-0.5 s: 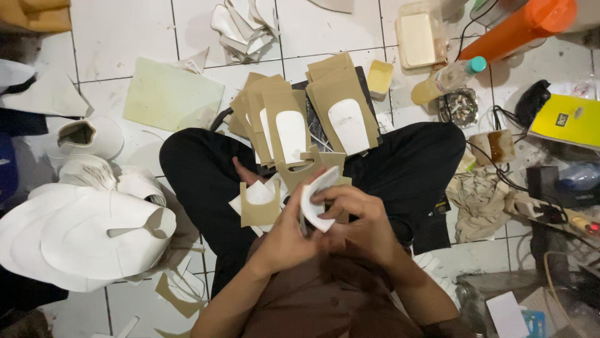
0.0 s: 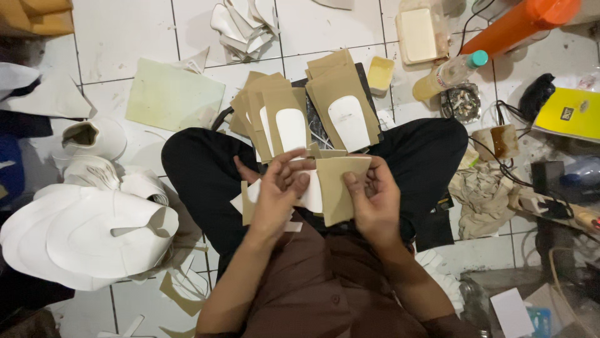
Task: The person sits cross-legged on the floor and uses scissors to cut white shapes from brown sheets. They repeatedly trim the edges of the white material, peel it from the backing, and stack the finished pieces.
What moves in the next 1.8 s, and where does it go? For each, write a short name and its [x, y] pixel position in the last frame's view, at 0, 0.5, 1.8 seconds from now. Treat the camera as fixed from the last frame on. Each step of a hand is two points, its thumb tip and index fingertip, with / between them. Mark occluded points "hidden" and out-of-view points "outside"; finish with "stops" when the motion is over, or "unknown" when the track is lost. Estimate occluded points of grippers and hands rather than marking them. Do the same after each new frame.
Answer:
white shape with brown backing: [334, 189] [326, 180] [302, 163]
left hand: [305, 174]/[305, 157] [334, 184]/[329, 183] [313, 157]/[308, 145]
right hand: [351, 174]/[353, 164] [351, 154]/[353, 164] [326, 154]/[329, 150]

